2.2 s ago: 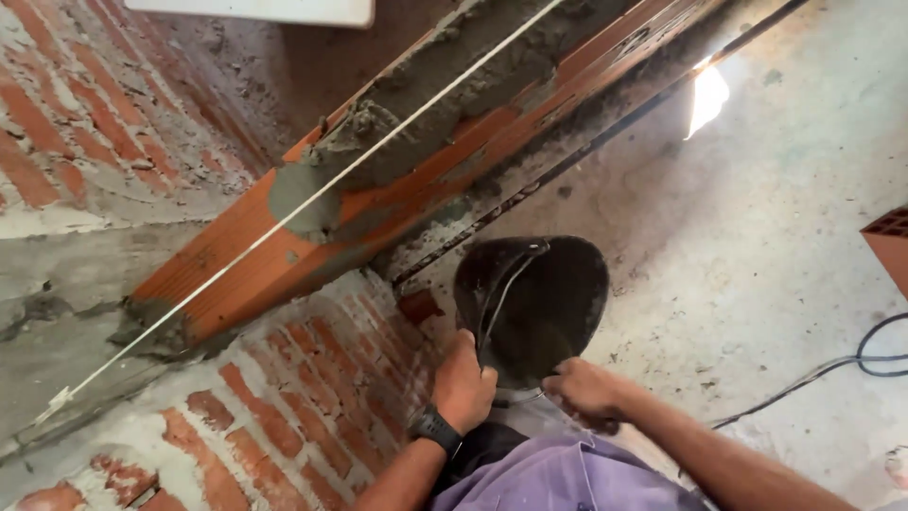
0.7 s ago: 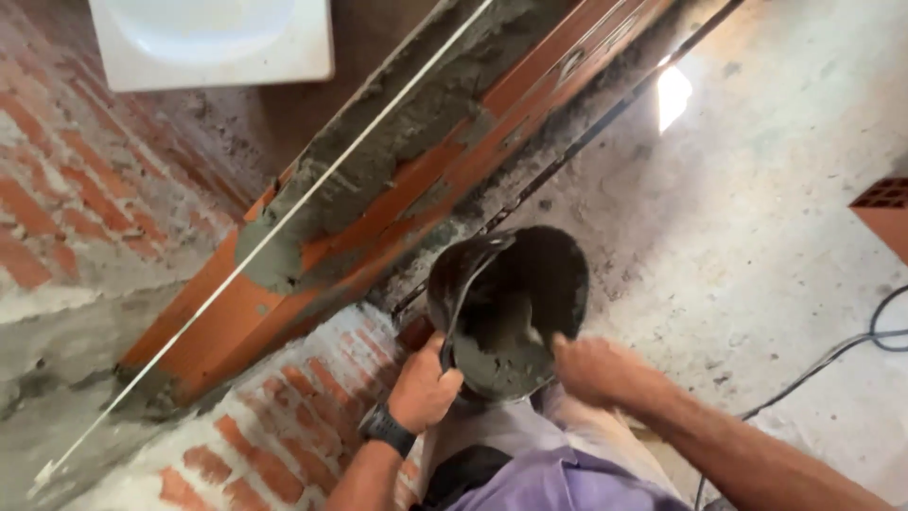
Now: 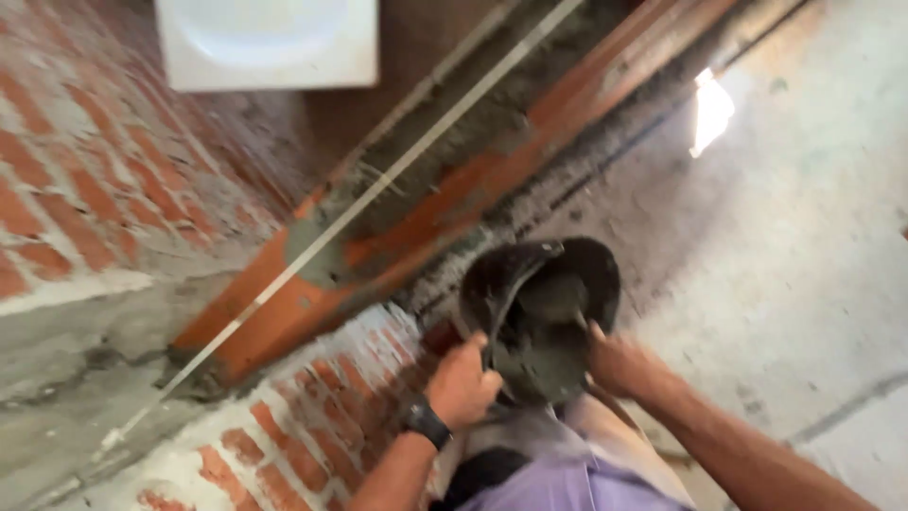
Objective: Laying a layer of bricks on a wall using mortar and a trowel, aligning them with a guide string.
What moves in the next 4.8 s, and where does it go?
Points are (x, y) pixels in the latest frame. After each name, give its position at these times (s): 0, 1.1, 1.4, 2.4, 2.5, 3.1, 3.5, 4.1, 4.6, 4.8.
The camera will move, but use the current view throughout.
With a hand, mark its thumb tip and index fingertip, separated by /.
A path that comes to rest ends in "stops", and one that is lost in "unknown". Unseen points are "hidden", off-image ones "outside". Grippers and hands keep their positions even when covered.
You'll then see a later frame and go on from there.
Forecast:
black mortar bucket: (539, 318) (560, 332) (573, 349) (568, 351) (550, 352) (453, 360) (428, 358) (409, 341) stops
steel trowel with wooden handle: (570, 324) (594, 326) (637, 345) (585, 401) (561, 394) (485, 377) (366, 234) (381, 261) (363, 238) (385, 236)
left hand: (489, 376)/(484, 365) (506, 393)/(500, 381) (522, 410)/(518, 398) (498, 432)/(502, 416) (490, 428)/(493, 412) (420, 424)/(428, 404) (396, 419)/(405, 407) (392, 393)/(392, 392) (390, 386)/(397, 381) (392, 386)/(394, 383)
right hand: (584, 368)/(592, 339) (624, 368)/(619, 368) (653, 357)/(654, 368) (608, 424)/(613, 433) (587, 430)/(584, 433) (513, 433)/(528, 434) (440, 309)/(445, 297) (413, 326)/(430, 342) (389, 287)/(422, 317) (425, 275)/(435, 312)

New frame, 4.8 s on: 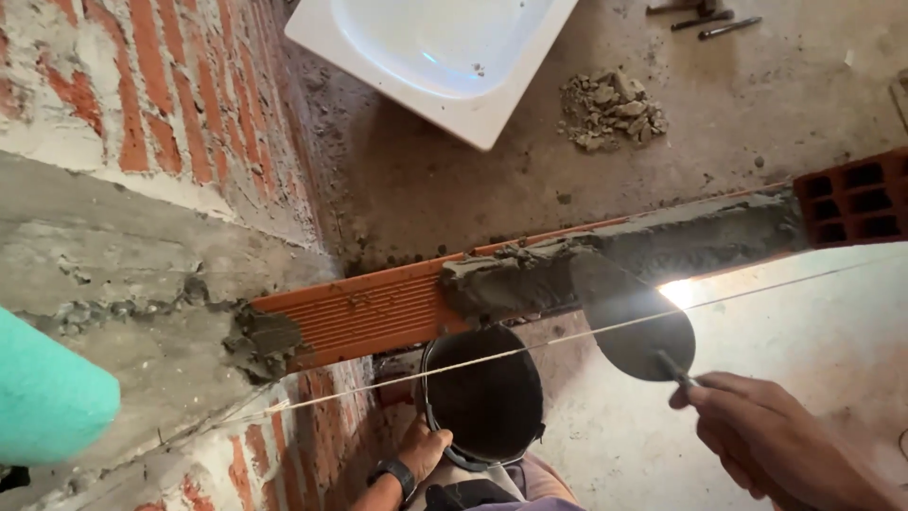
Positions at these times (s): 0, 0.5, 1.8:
steel trowel with wooden handle: (645, 334) (507, 373) (644, 273)
right hand: (696, 387)/(688, 419) (570, 400)/(542, 427) (676, 380)/(670, 364)

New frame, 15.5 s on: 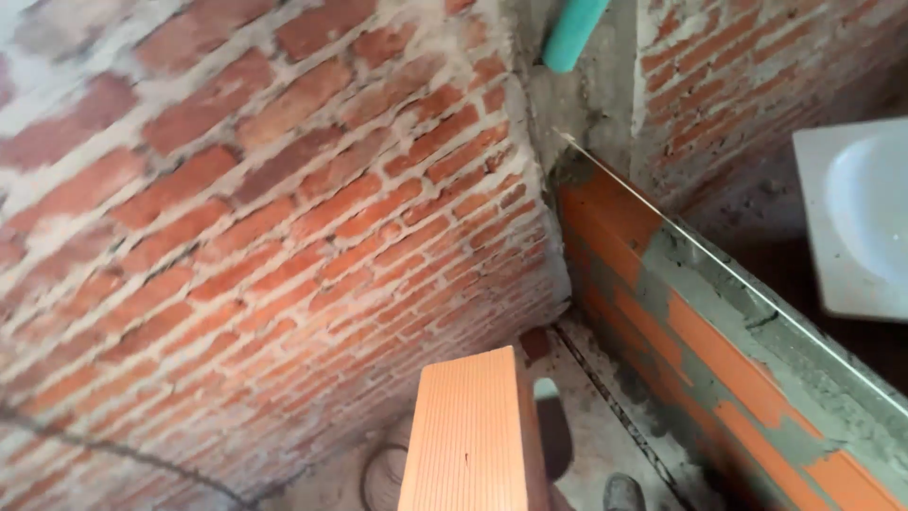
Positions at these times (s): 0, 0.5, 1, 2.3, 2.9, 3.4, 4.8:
steel trowel with wooden handle: hidden hidden (499, 303) outside outside outside outside
ribbed orange hollow brick: hidden hidden (450, 305) hidden outside outside outside

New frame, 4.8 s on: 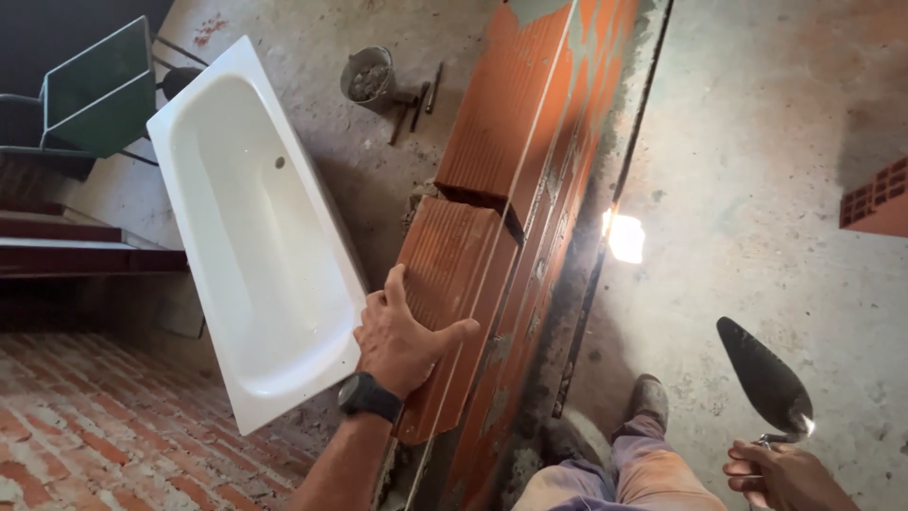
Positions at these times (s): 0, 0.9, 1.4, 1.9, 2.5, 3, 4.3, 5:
steel trowel with wooden handle: (773, 395) (686, 396) (678, 377) (645, 412) (605, 454) (603, 471) (582, 363) (439, 233)
ribbed orange hollow brick: (451, 312) (440, 300) (436, 298) (423, 319) (415, 323) (426, 319) stops
left hand: (474, 327)/(399, 263) (478, 332)/(401, 264) (476, 334)/(398, 267) (442, 345)/(398, 271) (430, 344)/(395, 274) (440, 343)/(398, 273) stops
right hand: (732, 436)/(754, 455) (695, 441)/(698, 464) (701, 430)/(701, 442) unknown

